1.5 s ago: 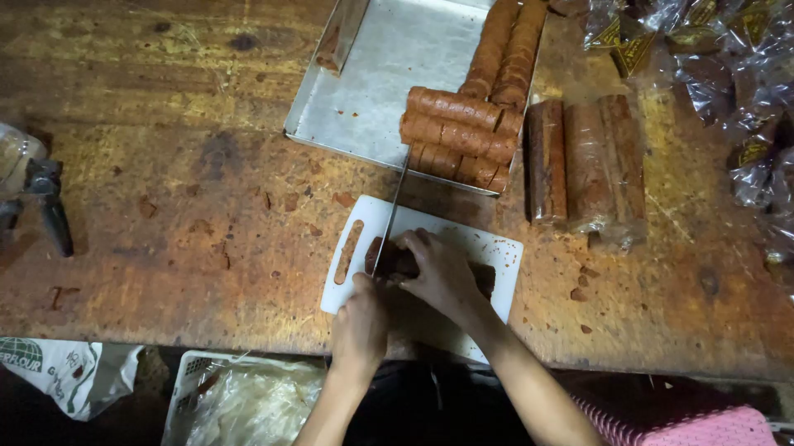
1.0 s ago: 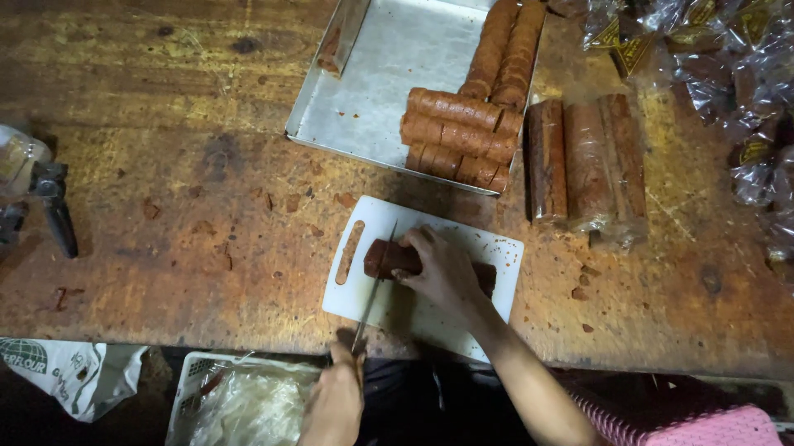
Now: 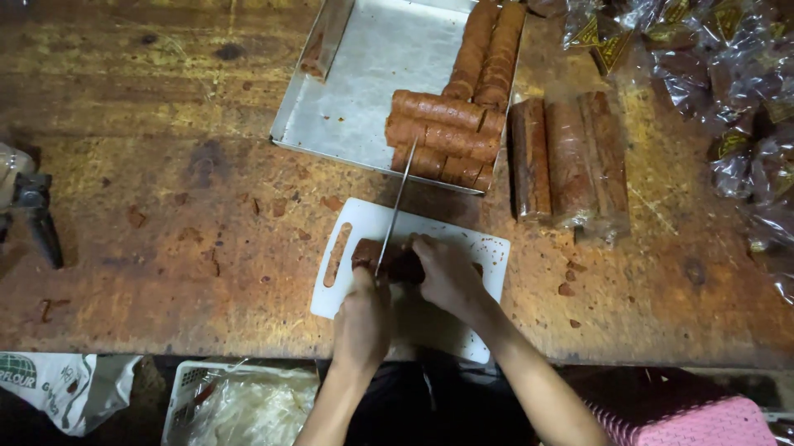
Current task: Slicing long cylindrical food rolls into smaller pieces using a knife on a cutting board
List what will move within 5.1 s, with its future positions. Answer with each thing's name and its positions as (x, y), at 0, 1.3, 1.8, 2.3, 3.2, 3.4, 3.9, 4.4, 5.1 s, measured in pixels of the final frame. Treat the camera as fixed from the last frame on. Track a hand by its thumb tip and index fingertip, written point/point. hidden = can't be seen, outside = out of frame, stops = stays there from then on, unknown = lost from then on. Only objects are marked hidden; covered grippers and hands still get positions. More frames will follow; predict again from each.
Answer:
white-handled kitchen knife: (386, 240) (362, 335) (407, 241) (392, 297) (400, 274) (426, 240) (416, 262) (391, 332) (406, 306)
left hand: (393, 288)/(370, 289) (358, 379)/(338, 391) (404, 280)/(392, 285) (401, 338)/(380, 333) (398, 333)/(391, 322) (423, 285)/(403, 284) (412, 341)/(396, 311) (387, 366)/(367, 386) (406, 339)/(390, 342)
right hand: (429, 275)/(411, 253) (403, 310)/(405, 248) (448, 279)/(430, 256) (421, 290)/(427, 255) (438, 300)/(443, 259) (465, 280)/(446, 256) (437, 297)/(446, 260) (433, 294)/(445, 257) (433, 308)/(447, 261)

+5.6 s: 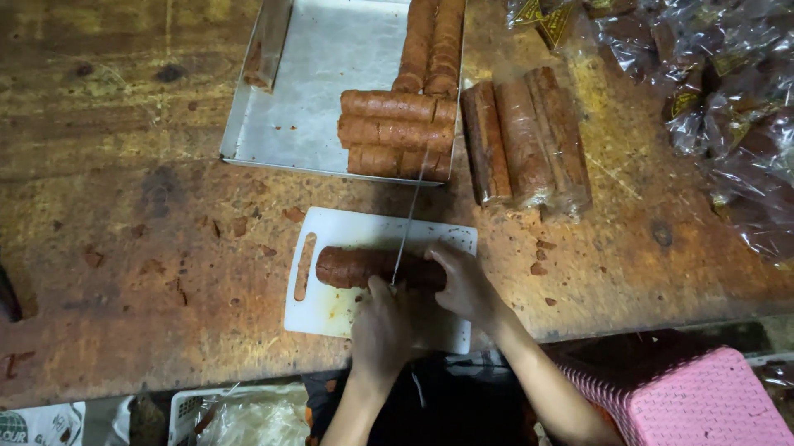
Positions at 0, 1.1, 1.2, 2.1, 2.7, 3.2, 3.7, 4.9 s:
white-handled kitchen knife: (402, 248) (380, 340) (389, 320) (411, 274) (385, 353) (415, 266) (428, 259) (429, 277)
left hand: (398, 289)/(389, 293) (380, 377)/(362, 402) (373, 357)/(375, 378) (419, 308)/(396, 325) (378, 406)/(354, 417) (413, 316)/(382, 297) (418, 309)/(422, 309) (427, 321)/(401, 315)
right hand: (444, 288)/(428, 265) (412, 298)/(419, 263) (415, 308)/(423, 260) (426, 293)/(438, 265) (426, 298)/(433, 258) (454, 299)/(444, 258) (461, 297)/(450, 269) (455, 291)/(447, 262)

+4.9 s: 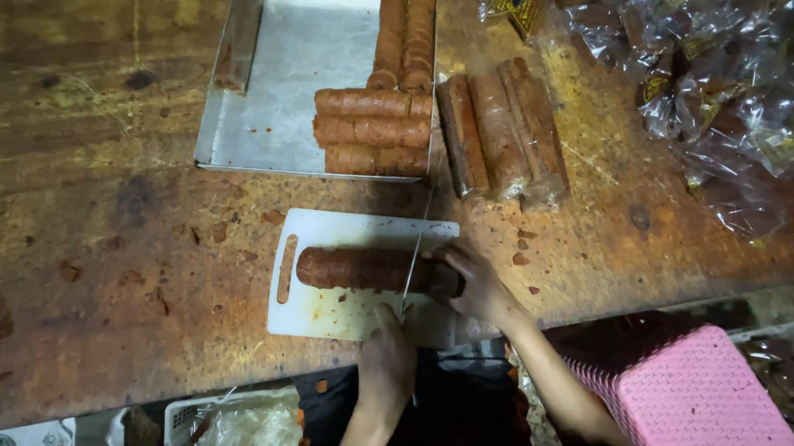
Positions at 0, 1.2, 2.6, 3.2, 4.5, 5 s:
white-handled kitchen knife: (411, 273) (390, 346) (249, 278) stops
thick brown food roll: (375, 269) (372, 266) (313, 48) (357, 37) stops
slim brown food roll: (238, 40) (238, 40) (238, 40) (238, 40) (254, 45) (337, 189)
clear plastic wrapper: (242, 40) (242, 40) (242, 40) (242, 40) (258, 45) (331, 184)
left hand: (411, 316)/(385, 312) (392, 387)/(372, 399) (285, 58)/outside (342, 9)/outside (251, 53)/(228, 44) (304, 189)/(294, 147)
right hand: (435, 285)/(425, 257) (435, 287)/(444, 255) (335, 48)/(332, 3) (358, 44)/(351, 0) (385, 161)/(382, 143) (342, 230)/(340, 177)

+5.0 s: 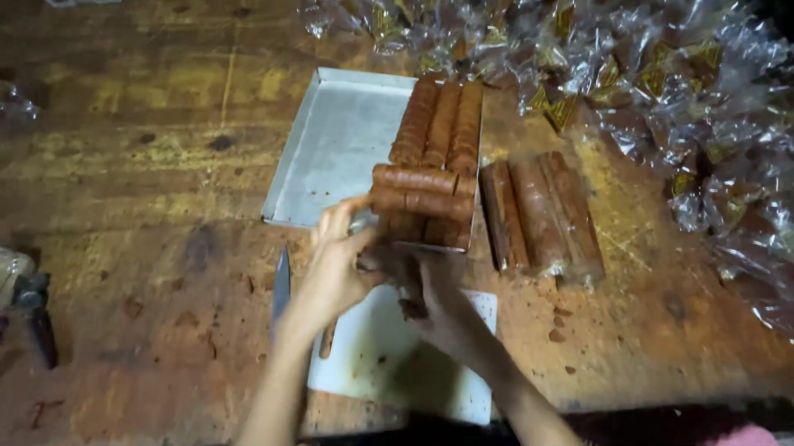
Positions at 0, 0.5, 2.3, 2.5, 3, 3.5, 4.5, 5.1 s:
white-handled kitchen knife: (280, 320) (280, 320) (280, 320) (287, 337) (321, 351) (382, 300) (361, 403) (388, 311)
slim brown food roll: (395, 263) (410, 350) (417, 343) stops
clear plastic wrapper: (390, 258) (398, 317) outside hidden hidden hidden hidden hidden
left hand: (380, 269)/(377, 233) (399, 329)/(398, 330) outside (292, 401)/(261, 399) (317, 407)/(295, 385) (372, 362)/(367, 357) outside (375, 369)/(367, 355)
right hand: (406, 307)/(409, 259) (435, 348)/(416, 327) (395, 361)/(372, 324) (397, 358)/(372, 328) (386, 367)/(381, 323) (398, 348)/(386, 331) (390, 362)/(380, 330) (405, 349)/(398, 335)

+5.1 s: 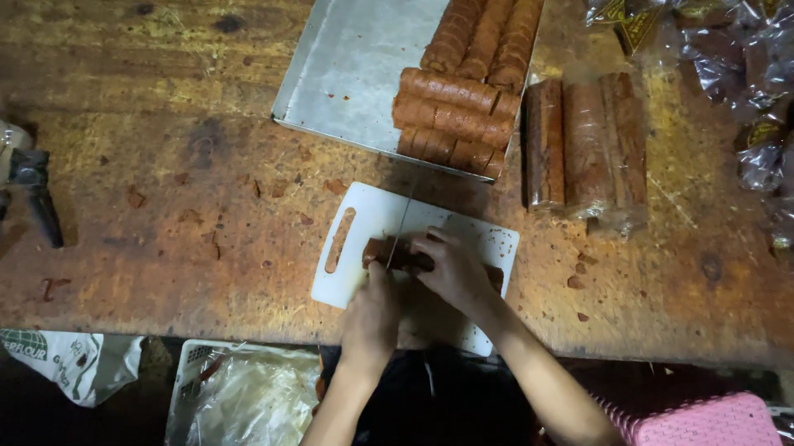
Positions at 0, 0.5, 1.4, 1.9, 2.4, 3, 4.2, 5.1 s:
white-handled kitchen knife: (398, 235) (368, 328) (416, 237) (395, 296) (396, 298) (436, 237) (443, 251) (411, 332)
left hand: (384, 285)/(377, 270) (356, 391)/(349, 386) (407, 285)/(399, 282) (383, 355)/(369, 340) (363, 317)/(394, 372) (435, 279)/(417, 283) (435, 292)/(420, 283) (396, 386)/(385, 386)
right hand: (417, 268)/(412, 254) (405, 266)/(412, 247) (438, 273)/(427, 253) (425, 272)/(427, 254) (439, 287)/(429, 254) (461, 279)/(448, 259) (489, 288)/(467, 267) (456, 279)/(463, 259)

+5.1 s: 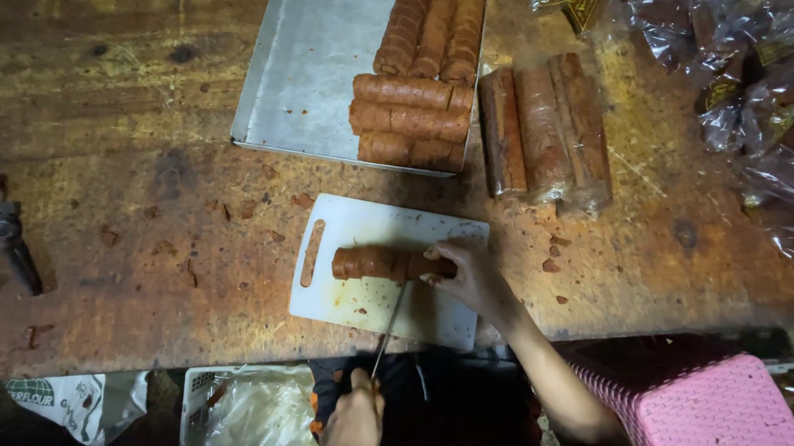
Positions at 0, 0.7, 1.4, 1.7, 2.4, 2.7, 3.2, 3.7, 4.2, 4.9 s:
white-handled kitchen knife: (386, 337) (423, 254) (413, 307) (394, 350) (450, 260) (447, 260) (415, 336) (436, 296) (465, 265) (430, 335)
slim brown food roll: (402, 264) (404, 264) (407, 263) (409, 261) (411, 263) (411, 263) (412, 264) (414, 262) stops
left hand: (377, 393)/(368, 394) (406, 308)/(410, 309) (389, 340)/(403, 360) (367, 398)/(380, 420) (449, 293)/(433, 289) (438, 306)/(443, 295) (404, 382)/(390, 391) (417, 345)/(409, 305) (453, 307)/(444, 287) (421, 386)/(408, 384)
right hand: (421, 280)/(426, 259) (482, 285)/(439, 266) (442, 281)/(445, 261) (440, 285)/(446, 263) (499, 293)/(474, 278) (462, 284)/(466, 276) (456, 284)/(463, 267) (470, 290)/(469, 263) (510, 303)/(486, 279) (472, 285)/(482, 280)

